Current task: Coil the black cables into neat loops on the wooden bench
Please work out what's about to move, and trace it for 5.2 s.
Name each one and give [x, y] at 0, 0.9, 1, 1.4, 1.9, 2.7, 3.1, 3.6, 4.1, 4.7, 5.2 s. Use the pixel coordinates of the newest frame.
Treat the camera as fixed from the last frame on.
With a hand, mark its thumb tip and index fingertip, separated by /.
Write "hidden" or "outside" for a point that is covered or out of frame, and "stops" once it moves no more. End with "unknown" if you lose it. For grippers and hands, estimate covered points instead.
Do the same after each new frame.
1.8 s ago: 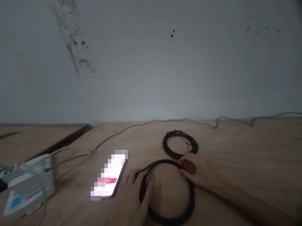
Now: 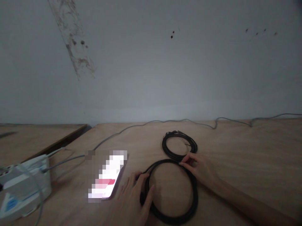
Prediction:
thin black twist tie: hidden hidden hidden hidden hidden hidden [184, 158] [171, 183] [167, 182] [167, 183] [168, 165]
left hand: [151, 185]/[151, 177] [151, 186]/[151, 177] [151, 186]/[151, 177] [151, 186]/[151, 177] [152, 187]/[151, 178] [152, 190]/[150, 178] [151, 187]/[151, 176] [161, 191]/[166, 190] [158, 187]/[159, 195] [155, 188]/[157, 196] [155, 187]/[158, 180]
right hand: [181, 162]/[183, 164] [181, 161]/[183, 164] [180, 162]/[182, 164] [186, 167]/[179, 164] [181, 162]/[180, 161] [190, 147]/[192, 148] [183, 156]/[185, 157] [176, 173]/[179, 175] [178, 179]/[170, 182] [178, 174]/[179, 181] [180, 162]/[180, 167]

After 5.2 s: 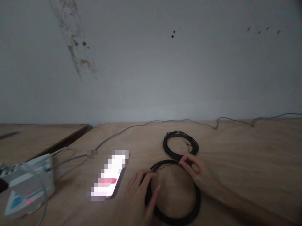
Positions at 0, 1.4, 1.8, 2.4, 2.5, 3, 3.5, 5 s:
coiled black cable: [173, 192] [165, 194] [164, 192] [165, 187] [164, 188] [164, 190] [165, 188] [166, 188]
thin black twist tie: [169, 165] [216, 169] stops
left hand: [156, 186]/[159, 180] [152, 186]/[150, 201] [147, 184]/[148, 188] [149, 186]/[145, 199] [149, 187]/[145, 200] [147, 185]/[146, 189] [149, 185]/[148, 190] [148, 186]/[147, 187]
right hand: [181, 162]/[182, 167] [179, 173]/[179, 171] [180, 176]/[181, 171] [185, 172]/[179, 169] [186, 173]/[179, 169] [183, 167]/[183, 170] [181, 164]/[183, 167] [186, 165]/[182, 167]

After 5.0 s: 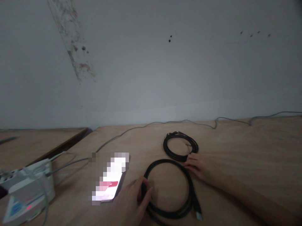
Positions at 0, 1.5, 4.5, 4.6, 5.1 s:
thin black twist tie: [184, 165] [183, 161] [193, 162] [195, 162] [192, 161]
left hand: [150, 188]/[149, 189] [152, 186]/[150, 191] [164, 170]/[162, 168] [159, 168]/[159, 166] [157, 171]/[162, 168]
right hand: [186, 166]/[183, 168] [185, 160]/[188, 167] [195, 162]/[196, 169] [195, 163]/[197, 170] [197, 162]/[192, 162]

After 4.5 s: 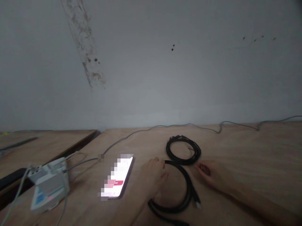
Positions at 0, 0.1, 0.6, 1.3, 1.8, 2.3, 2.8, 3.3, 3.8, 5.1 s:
coiled black cable: [170, 186] [168, 187] [168, 187] [160, 194] [156, 194] [156, 193] [152, 193] [151, 192] [151, 186] [150, 162]
thin black twist tie: [195, 166] [196, 166] [194, 164] [200, 168] [200, 167] [200, 168] [200, 167] [199, 168] [200, 167] [204, 168]
left hand: [166, 172]/[164, 170] [161, 170]/[161, 168] [160, 173]/[165, 170] [171, 210]/[174, 168] [174, 206]/[171, 168] outside/[180, 174] [181, 189]/[168, 166] [171, 211]/[179, 179] [169, 176]/[166, 160] [157, 180]/[164, 171]
right hand: [197, 165]/[198, 173] [197, 167]/[199, 174] [198, 166]/[194, 166] [199, 160]/[198, 162] [198, 160]/[198, 162] [198, 160]/[198, 162] [199, 161]/[198, 163] [198, 162]/[197, 164] [198, 161]/[197, 164] [199, 164]/[194, 164]

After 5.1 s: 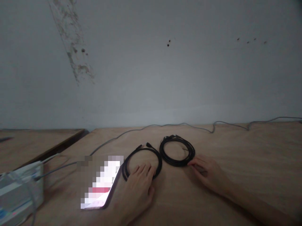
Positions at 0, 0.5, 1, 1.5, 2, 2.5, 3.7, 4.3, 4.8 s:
coiled black cable: [177, 151] [176, 150] [176, 150] [177, 162] [177, 177] [175, 181] [177, 195] [178, 196] [178, 202]
left hand: [148, 186]/[156, 175] [148, 184]/[155, 180] [151, 182]/[156, 180] [151, 179]/[155, 177] [153, 170]/[149, 178] [150, 173]/[150, 178] [152, 174]/[148, 182] [154, 174]/[150, 182] [155, 180]/[153, 186]
right hand: [193, 166]/[188, 166] [176, 166]/[173, 159] [176, 158]/[175, 158] unknown

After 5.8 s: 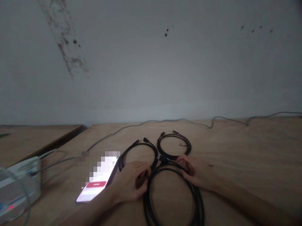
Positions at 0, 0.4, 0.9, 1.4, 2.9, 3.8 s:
thin black twist tie: hidden hidden hidden hidden [152, 173] [160, 173]
left hand: [144, 183]/[148, 180] [141, 187]/[146, 182] [144, 186]/[145, 186] [143, 183]/[145, 185] [148, 171]/[147, 177] [148, 177]/[149, 181]
right hand: [181, 172]/[177, 166] [183, 173]/[175, 163] [181, 172]/[174, 164] [183, 173]/[174, 164] [158, 176]/[156, 172] [177, 175]/[168, 174]

